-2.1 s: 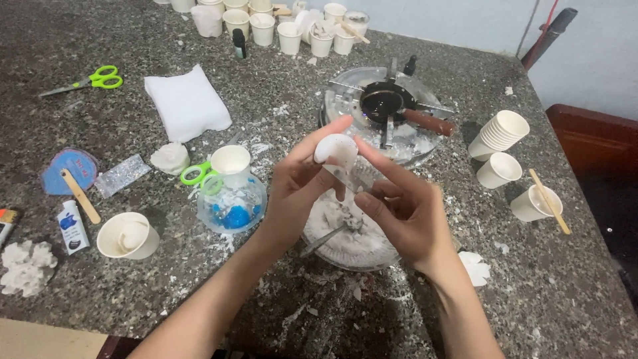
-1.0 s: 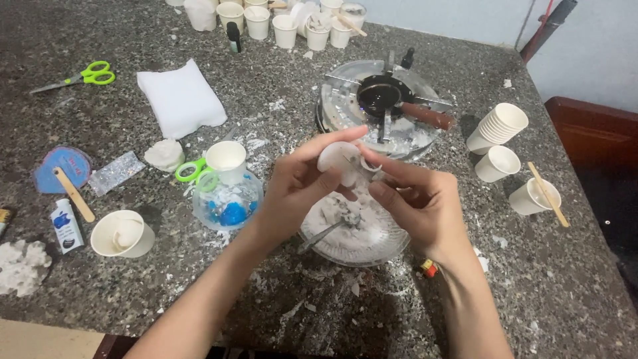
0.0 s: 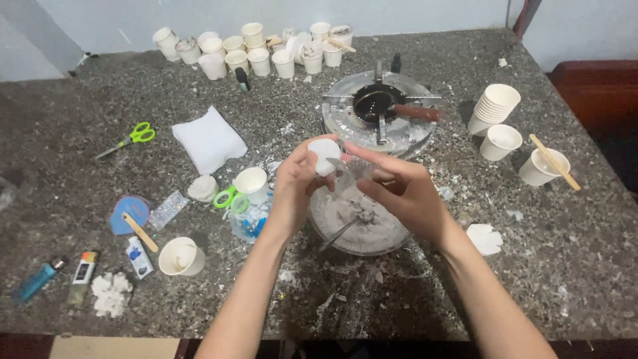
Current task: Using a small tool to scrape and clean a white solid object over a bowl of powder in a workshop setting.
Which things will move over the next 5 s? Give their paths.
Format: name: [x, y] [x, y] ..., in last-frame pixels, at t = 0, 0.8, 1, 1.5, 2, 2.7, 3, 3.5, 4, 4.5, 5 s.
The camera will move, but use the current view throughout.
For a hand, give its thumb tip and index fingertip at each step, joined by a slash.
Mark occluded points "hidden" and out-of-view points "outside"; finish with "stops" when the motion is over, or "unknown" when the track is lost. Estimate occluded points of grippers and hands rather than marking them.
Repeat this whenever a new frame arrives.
white heart-shaped wax candle: [324, 156] [337, 168] [343, 167] [326, 157] [330, 157] [338, 158] [341, 162] [342, 165] [336, 159] [336, 163] [334, 175]
knife with orange handle: [361, 177] [369, 178] [379, 170] [371, 169] [365, 179] [368, 180] [369, 180] [372, 180] [377, 172] [371, 185] [373, 183]
left hand: [314, 147]/[337, 137] [329, 159]/[351, 147] [331, 159]/[353, 151] [313, 150]/[334, 136] [313, 152]/[337, 134] [343, 170]/[338, 129] [352, 178]/[347, 139] [362, 187]/[353, 151] [340, 163]/[344, 144] [337, 172]/[339, 143] [351, 187]/[340, 152]
right hand: [359, 185]/[351, 149] [366, 184]/[355, 157] [381, 176]/[367, 145] [374, 183]/[367, 142] [358, 186]/[348, 145] [359, 190]/[353, 146] [360, 190]/[351, 149] [358, 190]/[351, 154] [369, 179]/[362, 136] [365, 192]/[349, 151] [368, 189]/[350, 163]

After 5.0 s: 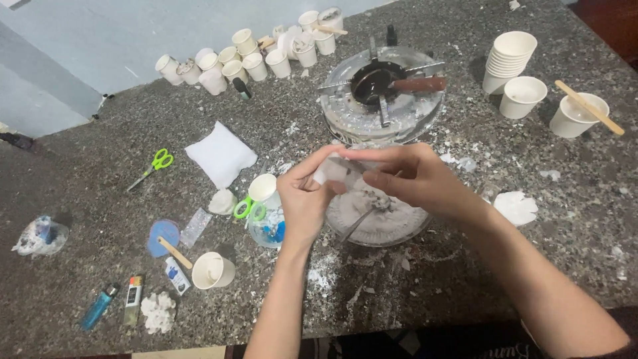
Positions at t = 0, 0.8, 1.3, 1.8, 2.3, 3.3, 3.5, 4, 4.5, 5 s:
white heart-shaped wax candle: [332, 170] [357, 168] [359, 154] [353, 150] [345, 145] [332, 144] [335, 144] [337, 150] [340, 152] [342, 153]
knife with orange handle: [369, 172] [384, 167] [404, 172] [401, 171] [396, 175] [358, 165] [359, 167] [361, 165] [365, 163] [369, 162]
left hand: [351, 178]/[334, 145] [313, 155]/[361, 133] [353, 167]/[350, 131] [349, 162]/[345, 132] [346, 156]/[340, 130] [314, 145]/[330, 127] [327, 148]/[337, 126] [330, 154]/[341, 138] [331, 154]/[346, 143] [330, 161]/[346, 157]
right hand: [364, 179]/[343, 155] [359, 168]/[372, 189] [376, 150]/[369, 168] [373, 158]/[364, 155] [377, 150]/[359, 159] [355, 177]/[344, 127] [356, 177]/[347, 125] [350, 177]/[341, 128] [352, 177]/[341, 130] [352, 178]/[341, 134]

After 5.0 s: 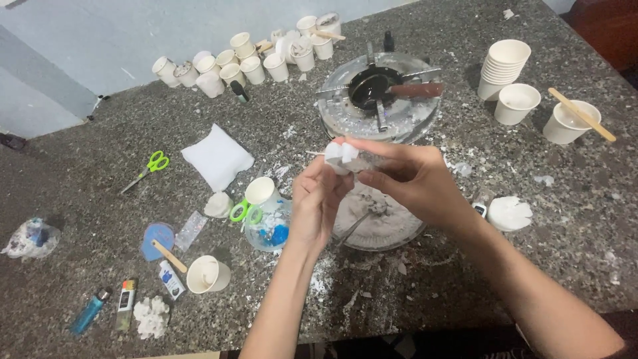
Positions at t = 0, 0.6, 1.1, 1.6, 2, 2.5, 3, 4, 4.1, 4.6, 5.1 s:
white heart-shaped wax candle: [341, 157] [342, 161] [343, 161] [340, 156] [309, 144] [331, 149] [341, 152] [343, 160] [340, 156] [331, 152] [333, 155]
knife with orange handle: [369, 166] [372, 166] [375, 165] [379, 162] [390, 154] [389, 150] [375, 158] [387, 165] [392, 172] [381, 167] [378, 165]
left hand: [329, 165]/[345, 160] [324, 161]/[346, 149] [328, 165]/[348, 148] [330, 163]/[341, 140] [320, 158]/[293, 133] [343, 165]/[318, 136] [358, 168]/[327, 135] [353, 173]/[331, 145] [353, 171]/[328, 142] [341, 164]/[320, 136] [342, 163]/[331, 138]
right hand: [352, 181]/[342, 137] [358, 183]/[346, 142] [360, 180]/[347, 145] [366, 171]/[351, 142] [376, 156]/[361, 133] [374, 158]/[359, 130] [364, 163]/[352, 127] [372, 161]/[355, 139] [372, 157]/[351, 138] [367, 165]/[346, 135] [368, 170]/[348, 129]

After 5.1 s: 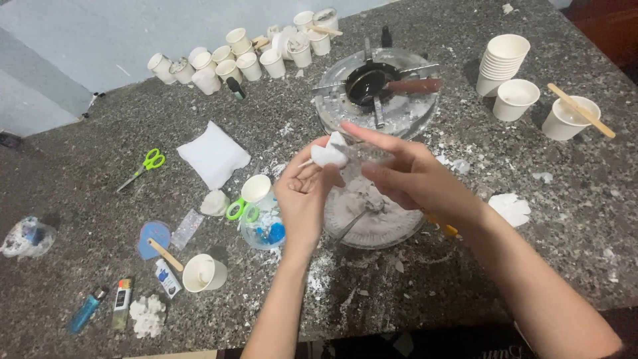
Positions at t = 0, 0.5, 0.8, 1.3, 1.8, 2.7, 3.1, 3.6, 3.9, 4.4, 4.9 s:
white heart-shaped wax candle: [330, 153] [333, 159] [334, 160] [339, 164] [314, 146] [317, 147] [325, 149] [331, 147] [333, 142] [348, 154] [327, 155]
knife with orange handle: [375, 163] [368, 177] [367, 177] [368, 175] [374, 158] [386, 181] [389, 187] [386, 184] [382, 181] [395, 183] [388, 184]
left hand: [339, 160]/[328, 136] [344, 170]/[336, 143] [345, 168]/[340, 140] [341, 172]/[339, 142] [318, 159]/[312, 133] [333, 160]/[308, 134] [339, 163]/[317, 137] [330, 166]/[315, 141] [329, 162]/[316, 145] [354, 177]/[332, 131] [345, 168]/[322, 138]
right hand: [365, 168]/[344, 126] [364, 186]/[339, 134] [363, 185]/[339, 136] [365, 184]/[345, 139] [365, 167]/[345, 133] [365, 148]/[337, 156] [362, 148]/[337, 155] [365, 152]/[344, 141] [363, 151]/[341, 134] [370, 148]/[350, 143] [368, 152]/[338, 155]

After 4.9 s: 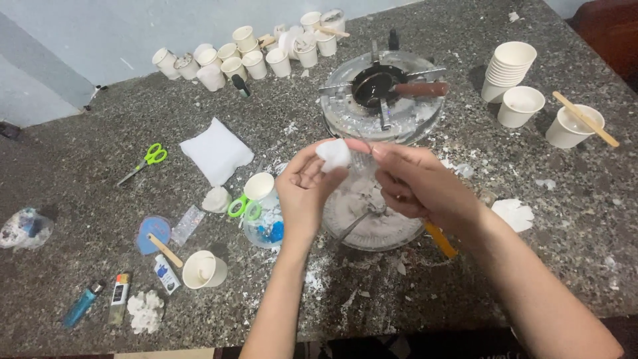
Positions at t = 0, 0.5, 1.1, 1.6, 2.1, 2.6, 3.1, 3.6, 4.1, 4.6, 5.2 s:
white heart-shaped wax candle: [334, 155] [318, 153] [334, 158] [336, 163] [338, 165] [333, 158] [335, 162] [332, 165] [334, 168] stops
knife with orange handle: [396, 184] [379, 159] [367, 180] [369, 177] [370, 176] [368, 176] [369, 179] [368, 178] [369, 177] stops
left hand: [351, 167]/[329, 137] [333, 160]/[312, 131] [357, 181]/[329, 136] [359, 182]/[330, 139] [362, 188]/[332, 143] [358, 179]/[327, 134] [360, 182]/[333, 136] [359, 182]/[328, 139] [359, 183]/[330, 143] [366, 187]/[337, 145] [361, 190]/[337, 143]
right hand: [376, 152]/[346, 154] [377, 168]/[363, 148] [362, 190]/[343, 142] [356, 191]/[339, 147] [365, 183]/[348, 155] [359, 187]/[342, 145] [355, 192]/[337, 142] [353, 192]/[334, 148] [354, 194]/[336, 153] [356, 195]/[339, 158] [362, 193]/[340, 155]

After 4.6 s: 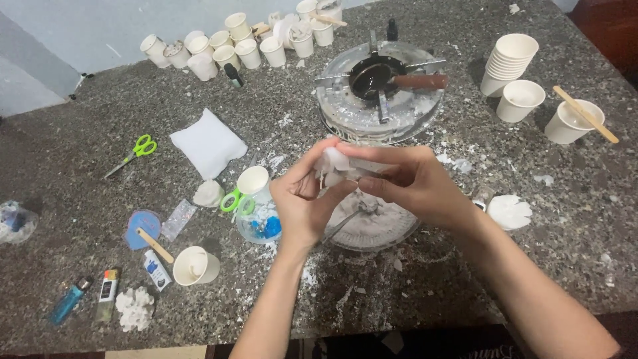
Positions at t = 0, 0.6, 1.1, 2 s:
white heart-shaped wax candle: [332, 163] [334, 163] [333, 167] [322, 151]
knife with orange handle: [370, 173] [371, 171] [369, 172] [376, 156]
left hand: [363, 182]/[334, 138] [358, 184]/[334, 135] [365, 188]/[338, 140] [346, 160]/[323, 119]
right hand: [353, 190]/[336, 151] [359, 187]/[337, 147] [352, 188]/[332, 152] [367, 162]/[350, 135]

